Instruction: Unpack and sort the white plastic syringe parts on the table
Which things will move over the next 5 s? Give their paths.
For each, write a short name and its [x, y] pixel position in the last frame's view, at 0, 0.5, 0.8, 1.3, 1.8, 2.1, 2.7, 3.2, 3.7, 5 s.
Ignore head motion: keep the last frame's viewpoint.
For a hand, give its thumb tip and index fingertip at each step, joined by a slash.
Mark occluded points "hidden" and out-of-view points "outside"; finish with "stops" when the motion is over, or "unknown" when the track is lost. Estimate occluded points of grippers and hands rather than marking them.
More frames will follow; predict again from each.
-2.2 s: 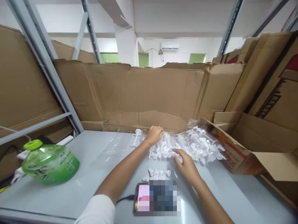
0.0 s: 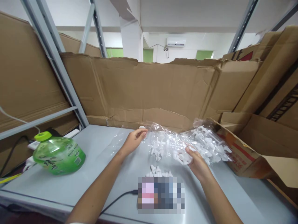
clear plastic bag: [168, 143] [155, 138] [161, 137] [174, 152] [173, 144] [172, 143] [165, 152] [164, 152] [165, 142] [147, 125]
clear syringe with white plunger: [171, 143] [162, 144] [161, 148] [173, 153] [168, 149] [163, 148] [162, 153] [166, 157] [176, 150] [179, 156]
bunch of white plastic nozzle tips: [183, 157] [168, 158] [158, 167] [159, 160] [157, 147] [148, 141] [146, 142] [146, 143] [142, 138] [138, 135]
left hand: [146, 133]/[148, 131] [163, 154]/[167, 146] [159, 156]/[161, 140] [149, 151]/[164, 144] [159, 150]/[161, 141] [152, 143]/[155, 138] [149, 143]/[151, 143] [150, 144]/[151, 142] [144, 137]/[148, 135] [133, 129]/[136, 125]
right hand: [185, 147]/[183, 149] [177, 154]/[172, 143] [175, 159]/[169, 148] [188, 147]/[186, 145] [185, 148]/[185, 146] [211, 146]/[211, 144] [184, 153]/[182, 149] [181, 168]/[177, 158] [194, 150]/[190, 149] [190, 165]/[187, 162]

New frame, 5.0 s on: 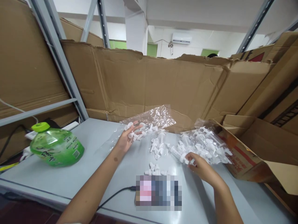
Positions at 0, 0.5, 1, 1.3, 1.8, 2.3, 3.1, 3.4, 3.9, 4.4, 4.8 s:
clear plastic bag: [148, 122] [160, 131] [164, 146] [164, 154] [163, 141] [161, 142] [157, 138] [150, 134] stops
clear syringe with white plunger: [179, 156] [181, 158] [180, 168] [180, 168] [180, 168] [180, 168] [180, 168] [180, 168] hidden hidden hidden
bunch of white plastic nozzle tips: [139, 131] [142, 140] [147, 149] [148, 152] [160, 144] [163, 148] [160, 147] [153, 139] [148, 138] [149, 138] [150, 140]
left hand: [134, 125]/[137, 122] [138, 129]/[147, 129] [145, 138]/[155, 140] [146, 138]/[155, 137] [141, 136]/[152, 127] [155, 142]/[157, 133] [153, 141]/[153, 132] [147, 137]/[149, 129] [142, 134]/[144, 127] [144, 135]/[147, 129] [146, 136]/[149, 129]
right hand: [190, 165]/[187, 162] [188, 161]/[193, 162] [190, 153]/[186, 151] [183, 166]/[175, 158] [190, 150]/[178, 147] [179, 154]/[173, 147] [175, 157]/[174, 152] [180, 154]/[178, 150] [168, 167]/[161, 165] [176, 160]/[171, 160] [174, 157]/[170, 154]

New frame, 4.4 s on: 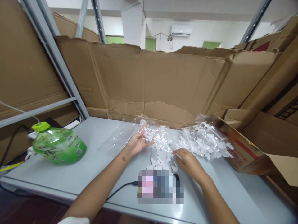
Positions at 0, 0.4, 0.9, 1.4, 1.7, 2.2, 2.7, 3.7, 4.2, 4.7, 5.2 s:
clear plastic bag: [149, 131] [149, 130] [151, 131] [149, 129] [144, 126] [145, 124] [149, 127] [150, 128] [147, 127] [143, 126] [152, 127]
bunch of white plastic nozzle tips: [150, 135] [151, 136] [154, 140] [152, 139] [149, 135] [150, 134] [157, 140] [162, 150] [161, 156] [162, 164] [162, 164]
left hand: [145, 132]/[148, 125] [147, 133]/[149, 126] [149, 135]/[151, 129] [148, 134]/[151, 126] [145, 132]/[148, 124] [145, 131]/[148, 123] [152, 137]/[153, 126] [158, 146]/[162, 136] [156, 143]/[158, 136] [150, 139]/[151, 132] [157, 146]/[161, 136]
right hand: [177, 156]/[172, 156] [175, 153]/[171, 150] [170, 155]/[171, 149] [169, 157]/[168, 156] [167, 162]/[168, 161] [170, 155]/[166, 148] [172, 154]/[168, 146] [170, 155]/[167, 146] [170, 157]/[168, 154] [169, 162]/[169, 158] [181, 146]/[182, 137]

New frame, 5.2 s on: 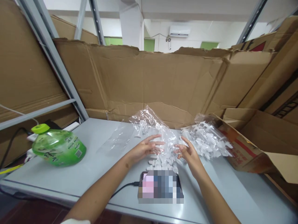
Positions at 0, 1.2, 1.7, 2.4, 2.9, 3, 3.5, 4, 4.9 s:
clear plastic bag: [151, 128] [166, 127] [174, 131] [164, 141] [162, 147] [161, 149] [160, 166] [158, 177] [156, 181]
left hand: [157, 146]/[161, 136] [154, 141]/[156, 138] [155, 142]/[156, 138] [155, 142]/[155, 143] [152, 137]/[150, 139] [153, 138]/[151, 141] [152, 136]/[150, 140] [153, 138]/[152, 141] [154, 138]/[152, 141]
right hand: [181, 145]/[182, 137] [179, 147]/[178, 145] [181, 145]/[182, 144] [180, 145]/[179, 147] [174, 150]/[175, 151] [176, 148]/[176, 149] [174, 151]/[175, 154] [177, 148]/[179, 154] [178, 146]/[180, 153]

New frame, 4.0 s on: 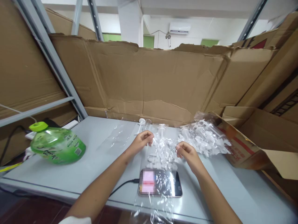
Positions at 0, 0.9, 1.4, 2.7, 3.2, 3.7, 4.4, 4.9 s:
clear plastic bag: [158, 174] [156, 178] [157, 175] [121, 135] [119, 137] stops
clear syringe with white plunger: hidden hidden hidden [184, 152] [183, 150] [186, 153] [177, 161] [173, 162]
left hand: [153, 136]/[152, 139] [154, 136]/[152, 139] [153, 136]/[151, 138] [120, 130]/[117, 126] [119, 127]/[118, 122] [155, 138]/[157, 130] [161, 149]/[164, 143] [162, 156]/[159, 155]
right hand: [177, 146]/[179, 152] [177, 144]/[180, 151] [178, 145]/[178, 144] [184, 145]/[183, 143] [181, 152]/[182, 144] [181, 146]/[181, 141] [176, 157]/[170, 155] [170, 170]/[165, 162]

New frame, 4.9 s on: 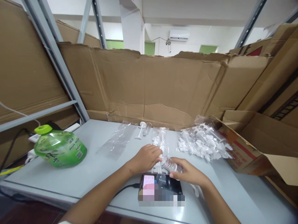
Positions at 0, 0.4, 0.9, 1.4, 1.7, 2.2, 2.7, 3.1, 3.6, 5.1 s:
clear syringe with white plunger: [173, 166] [174, 163] [174, 159] [169, 167] [171, 161] [171, 158] stops
left hand: [163, 160]/[159, 159] [163, 159]/[158, 160] [165, 162]/[162, 156] [160, 163]/[153, 164] [159, 150]/[154, 161] [162, 159]/[162, 153] [161, 159]/[161, 155] [160, 158]/[161, 154] [158, 153]/[156, 163] [161, 159]/[160, 154]
right hand: [170, 174]/[165, 166] [173, 168]/[168, 151] [175, 163]/[168, 150] [168, 175]/[162, 157] [172, 163]/[165, 151] [175, 160]/[168, 149] stops

